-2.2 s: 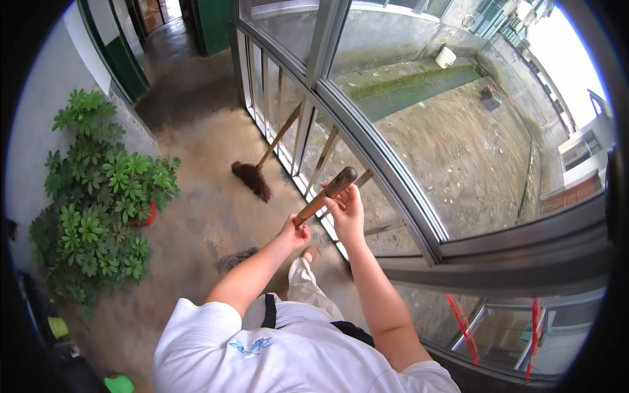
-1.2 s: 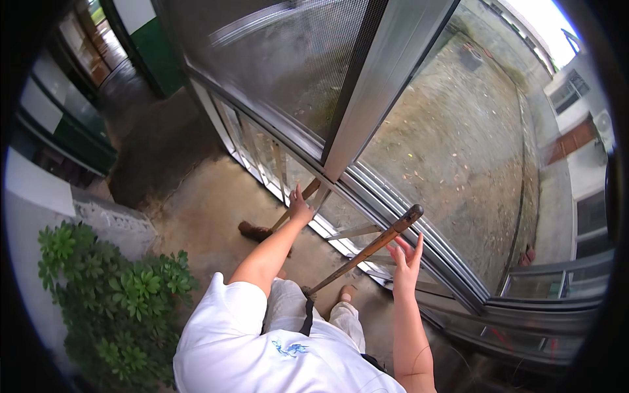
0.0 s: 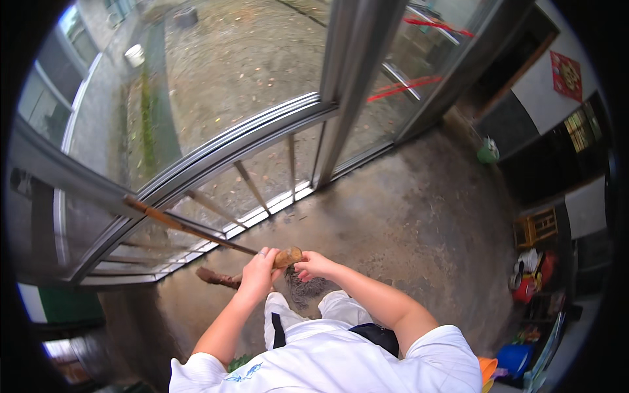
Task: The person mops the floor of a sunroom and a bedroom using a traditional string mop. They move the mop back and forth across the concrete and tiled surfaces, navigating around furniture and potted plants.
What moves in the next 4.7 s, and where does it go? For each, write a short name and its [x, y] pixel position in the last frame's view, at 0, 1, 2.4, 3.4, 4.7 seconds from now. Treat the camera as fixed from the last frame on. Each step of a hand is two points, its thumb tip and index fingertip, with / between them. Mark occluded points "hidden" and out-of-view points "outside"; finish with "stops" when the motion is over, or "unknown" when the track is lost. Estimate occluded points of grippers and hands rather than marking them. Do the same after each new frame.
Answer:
brown broom with wooden handle: [251, 275] [477, 211] [492, 108] [455, 72] [440, 70]
left hand: [282, 270]/[278, 255] [497, 214]/[496, 206] [513, 103]/[512, 101] [471, 59]/[470, 56] [451, 54]/[448, 52]
right hand: [295, 263]/[293, 259] [476, 208]/[473, 210] [500, 104]/[497, 105] [464, 60]/[463, 61] [451, 50]/[450, 50]

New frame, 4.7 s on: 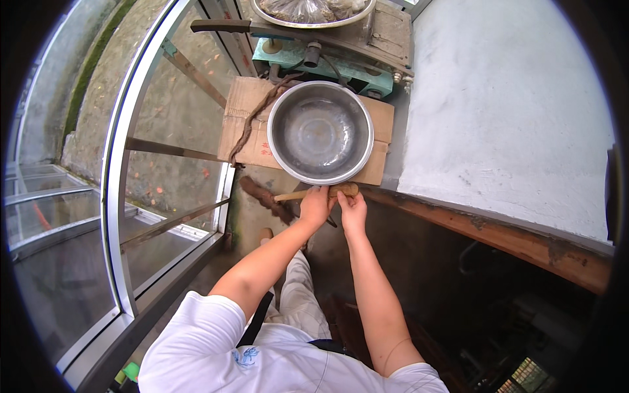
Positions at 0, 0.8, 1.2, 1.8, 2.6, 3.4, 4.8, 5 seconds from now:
gray string mop with wooden handle: hidden hidden [52, 202] [52, 202] [52, 202] [52, 202] [50, 186] [47, 206]
brown broom with wooden handle: [293, 196] [308, 188] [308, 188] hidden hidden hidden hidden hidden
left hand: [334, 199]/[328, 185] [277, 264]/[262, 236] [223, 346]/[199, 339] [177, 370]/[166, 367] [112, 339]/[114, 343] [54, 274]/[51, 273] [31, 218]/[31, 213] [33, 216]/[36, 214]
right hand: [341, 192]/[342, 188] [301, 252]/[304, 225] [227, 336]/[209, 323] [139, 362]/[122, 353] [88, 321]/[85, 311] [39, 244]/[34, 229] [28, 186]/[29, 183] [24, 207]/[24, 204]

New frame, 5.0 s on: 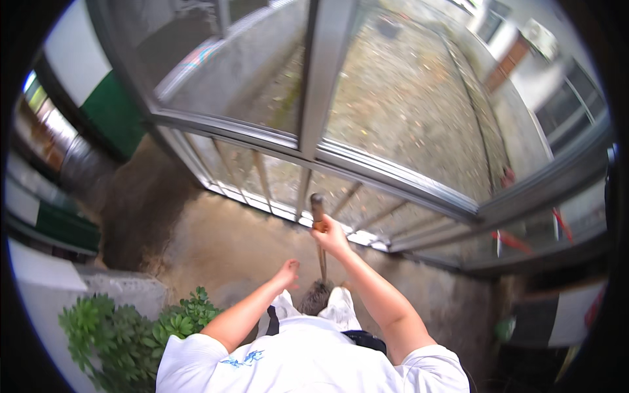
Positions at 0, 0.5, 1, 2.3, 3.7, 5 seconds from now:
gray string mop with wooden handle: [321, 253] [319, 305] [358, 327] [397, 376] [356, 377] outside
left hand: [299, 265]/[297, 263] [345, 311]/[343, 315] [383, 359]/[382, 359] outside outside outside
right hand: [311, 229]/[316, 222] [334, 339]/[342, 342] outside outside outside outside

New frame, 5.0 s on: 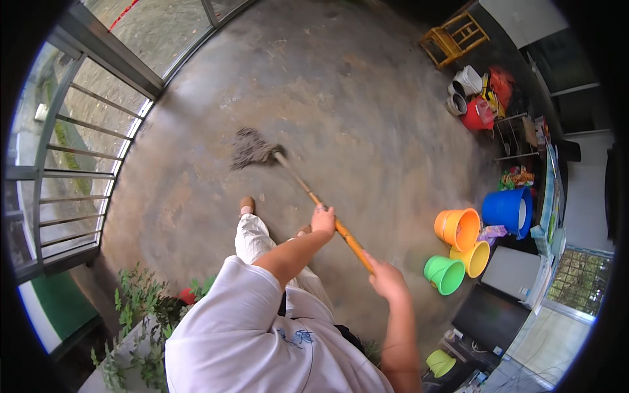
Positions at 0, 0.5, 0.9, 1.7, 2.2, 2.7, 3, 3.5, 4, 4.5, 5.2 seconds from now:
gray string mop with wooden handle: [313, 196] [343, 216] [275, 229] [181, 283] [252, 298] [351, 324] [361, 338] [322, 332] [202, 265] [191, 264] [168, 251]
left hand: [332, 216]/[331, 213] [360, 255]/[363, 246] [310, 255]/[310, 242] [206, 281]/[207, 279] [281, 301]/[282, 299] [350, 339]/[352, 338] [345, 350]/[351, 348] [319, 345]/[323, 341] [232, 269]/[234, 267] [232, 253]/[226, 249] [197, 221]/[194, 220]
right hand: [375, 277]/[365, 250] [391, 319]/[391, 287] [348, 315]/[337, 281] [221, 311]/[212, 303] [314, 361]/[302, 347] outside/[357, 384] outside/[352, 391] outside/[338, 390] [254, 336]/[241, 305] [244, 284]/[220, 268] [144, 203]/[144, 218]

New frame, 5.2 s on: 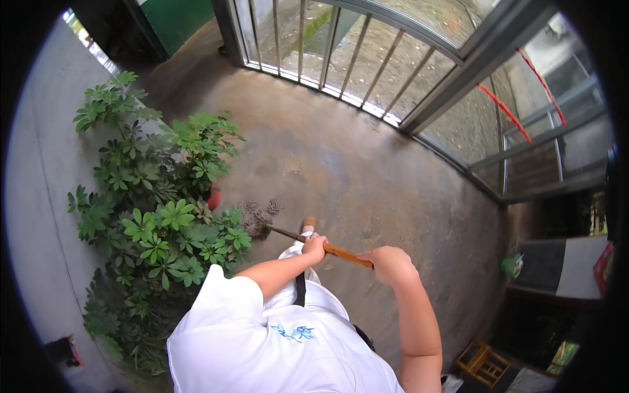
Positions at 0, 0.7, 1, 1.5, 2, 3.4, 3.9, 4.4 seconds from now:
gray string mop with wooden handle: [303, 240] [288, 140] [285, 125] [249, 88] [213, 64] [143, 53] [133, 50] [137, 41]
left hand: [325, 248]/[325, 245] [311, 155]/[312, 154] [306, 139]/[307, 140] [264, 102]/[264, 100] [231, 67]/[235, 68] [153, 51]/[154, 51] [142, 48]/[143, 48] [149, 43]/[149, 44]
right hand: [384, 268]/[361, 255] [363, 149]/[341, 141] [358, 124]/[341, 117] [297, 94]/[287, 85] [235, 67]/[231, 64] [151, 53]/[152, 53] [137, 48]/[139, 48] [142, 27]/[145, 31]

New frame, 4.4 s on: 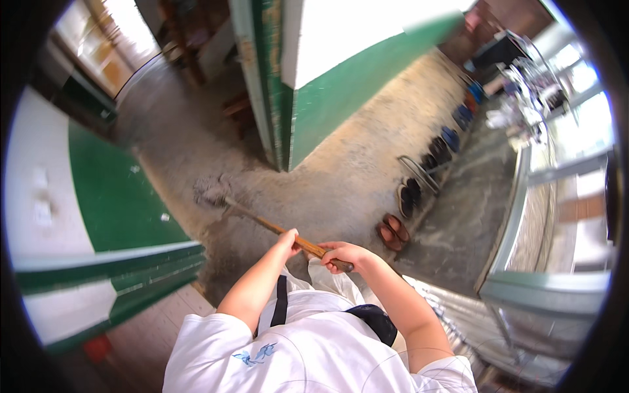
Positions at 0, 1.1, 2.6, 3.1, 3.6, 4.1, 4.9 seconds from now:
gray string mop with wooden handle: [272, 227] [407, 171] [449, 66] [458, 57] [468, 55] [472, 50] [477, 49]
left hand: [298, 232]/[298, 234] [408, 196]/[402, 200] [445, 80]/[444, 82] [454, 67]/[453, 68] [467, 62]/[466, 64] [472, 56]/[470, 57] [477, 49]/[475, 48]
right hand: [324, 261]/[316, 247] [406, 211]/[411, 206] [444, 68]/[445, 73] [454, 55]/[455, 60] [465, 55]/[467, 61] [470, 48]/[471, 54] [475, 49]/[477, 52]

